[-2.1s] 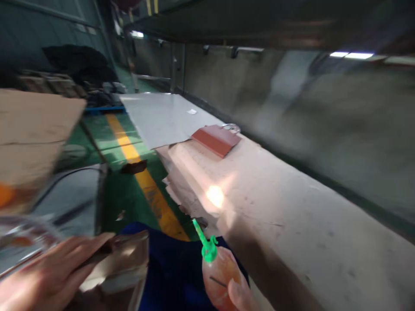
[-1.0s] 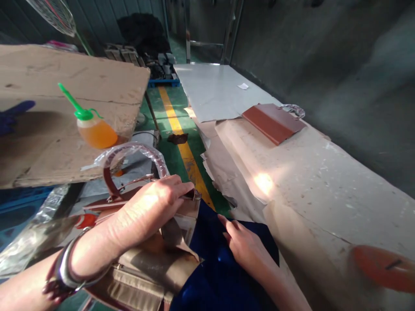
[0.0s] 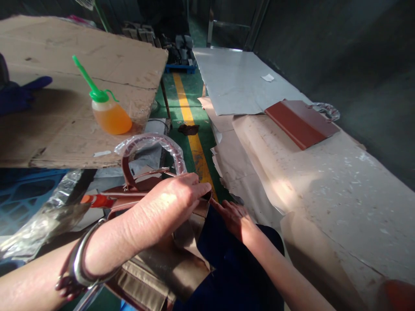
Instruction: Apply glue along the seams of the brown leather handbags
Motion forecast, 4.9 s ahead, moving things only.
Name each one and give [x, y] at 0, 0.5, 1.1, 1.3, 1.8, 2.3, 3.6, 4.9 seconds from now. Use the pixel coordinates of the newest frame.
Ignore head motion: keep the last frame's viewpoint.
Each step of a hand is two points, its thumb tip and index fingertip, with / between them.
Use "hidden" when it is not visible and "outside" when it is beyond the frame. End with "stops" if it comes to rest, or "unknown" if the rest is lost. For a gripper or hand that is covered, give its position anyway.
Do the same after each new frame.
brown leather handbag with tan lining: [156, 242] [157, 242] [156, 243] [156, 244] [159, 245] [162, 236] [187, 214] hidden
left hand: [191, 191]/[206, 191] [194, 192]/[207, 195] [194, 192]/[206, 195] [194, 195]/[203, 194] [196, 194]/[204, 194] [194, 192]/[202, 193] [200, 153]/[198, 141] unknown
right hand: [228, 214]/[209, 200] [223, 218]/[206, 205] [222, 228]/[203, 215] [220, 228]/[203, 216] [216, 237]/[200, 223] [211, 247]/[197, 231] [252, 216]/[237, 211] [277, 213]/[250, 200]

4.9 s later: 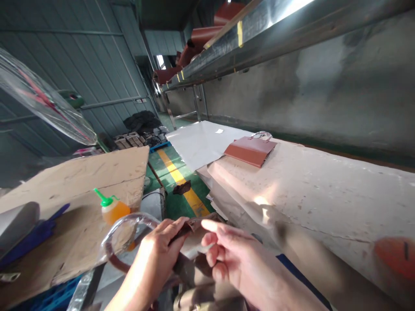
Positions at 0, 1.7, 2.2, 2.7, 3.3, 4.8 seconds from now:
brown leather handbag with tan lining: hidden outside outside outside [197, 299] [225, 236]
right hand: [213, 223]/[206, 224] [289, 281]/[355, 276] [237, 297]/[249, 262] [229, 277]/[240, 244] [227, 262]/[236, 232] [234, 251]/[244, 249]

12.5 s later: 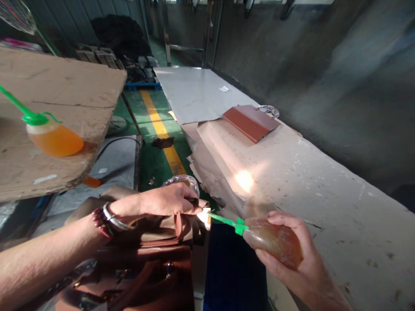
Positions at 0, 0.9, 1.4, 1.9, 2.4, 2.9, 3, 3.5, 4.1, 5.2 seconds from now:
dark amber glue bottle with green nozzle: [271, 241] [272, 234] [272, 251] [269, 262] [272, 255] [264, 260] [262, 267] [253, 273] [259, 281] [257, 294]
brown leather handbag with tan lining: [136, 263] [132, 269] [133, 271] [134, 276] [137, 273] [137, 273] [137, 273] [138, 274] [142, 279] [143, 283]
left hand: [196, 214]/[193, 217] [200, 218]/[191, 221] [192, 216]/[191, 220] [195, 218]/[195, 219] [201, 216]/[193, 217] [199, 217]/[193, 218] [199, 217]/[195, 218] [196, 216]/[192, 218] [197, 221]/[195, 221] [201, 226]/[192, 225]
right hand: [261, 244]/[271, 223] [263, 237]/[271, 219] [264, 255]/[270, 233] [258, 267]/[264, 243] [262, 262]/[268, 237] [255, 268]/[259, 245] [253, 271]/[257, 249] [244, 282]/[247, 260] [252, 289]/[256, 265] [248, 301]/[251, 279]

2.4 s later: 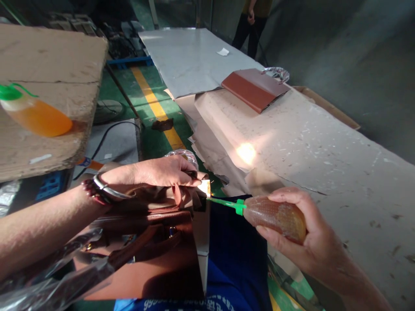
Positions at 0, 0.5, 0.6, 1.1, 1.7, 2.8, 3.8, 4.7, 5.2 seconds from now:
dark amber glue bottle with green nozzle: [273, 218] [264, 223] [261, 229] [253, 235] [259, 241] [256, 252] [252, 258] [241, 226] [233, 222]
brown leather handbag with tan lining: [139, 236] [141, 236] [140, 236] [142, 237] [144, 241] [145, 244] [142, 250] [116, 249] [119, 249]
left hand: [199, 186]/[192, 189] [198, 187]/[192, 190] [198, 187]/[194, 190] [195, 186]/[192, 190] [196, 191]/[194, 192] [199, 195]/[191, 195] [196, 191]/[194, 197] [165, 207]/[181, 207] [165, 212]/[181, 216]
right hand: [262, 224]/[269, 202] [254, 230]/[259, 210] [253, 232]/[258, 214] [245, 242]/[248, 224] [251, 247]/[256, 228] [248, 257]/[251, 240] [247, 263]/[248, 249] [234, 229]/[241, 217] [227, 225]/[233, 215]

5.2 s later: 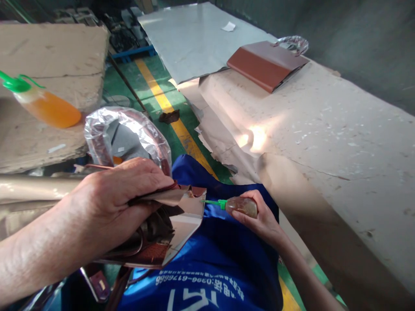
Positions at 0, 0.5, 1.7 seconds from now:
brown leather handbag with tan lining: [120, 223] [116, 226] [106, 250]
left hand: [165, 191]/[182, 196] [157, 196]/[178, 198] [142, 211]/[168, 213]

